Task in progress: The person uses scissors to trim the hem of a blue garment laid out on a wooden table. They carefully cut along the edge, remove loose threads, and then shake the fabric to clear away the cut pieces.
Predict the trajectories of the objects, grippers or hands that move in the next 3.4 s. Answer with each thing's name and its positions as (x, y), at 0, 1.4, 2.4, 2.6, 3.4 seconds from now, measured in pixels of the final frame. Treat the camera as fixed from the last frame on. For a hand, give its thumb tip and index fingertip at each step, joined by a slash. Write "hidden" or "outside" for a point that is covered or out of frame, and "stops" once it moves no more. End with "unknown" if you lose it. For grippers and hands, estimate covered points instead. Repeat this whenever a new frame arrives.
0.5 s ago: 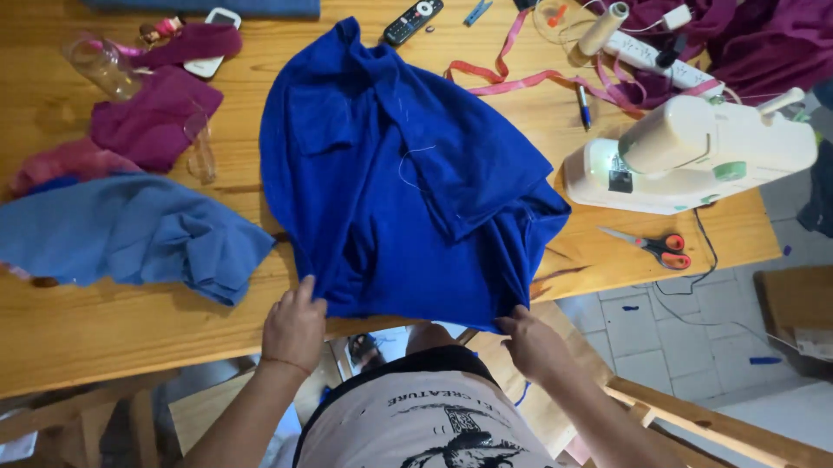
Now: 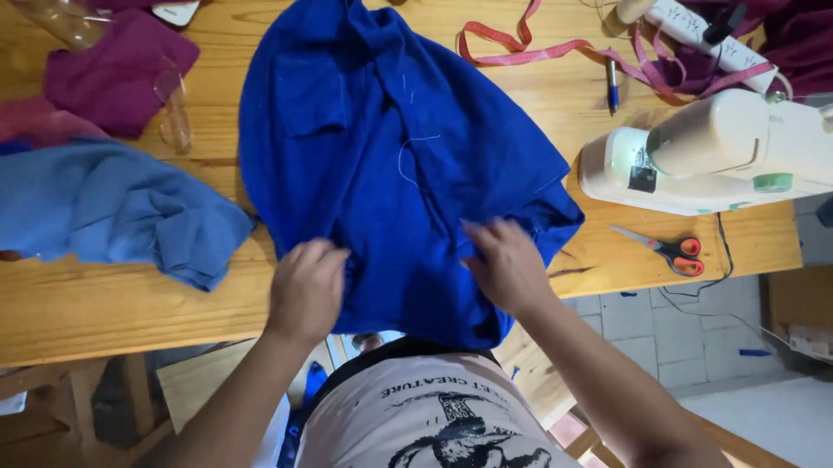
royal blue garment: (397, 175) (413, 160) (396, 175) (389, 182) (393, 174)
scissors with red and black handles: (665, 248) (665, 248) (570, 239) (499, 220) (516, 250)
left hand: (340, 266)/(347, 254) (446, 235)/(432, 223) (462, 223)/(449, 212) (467, 222)/(456, 221) (461, 221)/(458, 223)
right hand: (471, 271)/(470, 241) (584, 248)/(576, 231) (568, 234)/(547, 210) (488, 202)/(477, 193) (483, 232)/(486, 237)

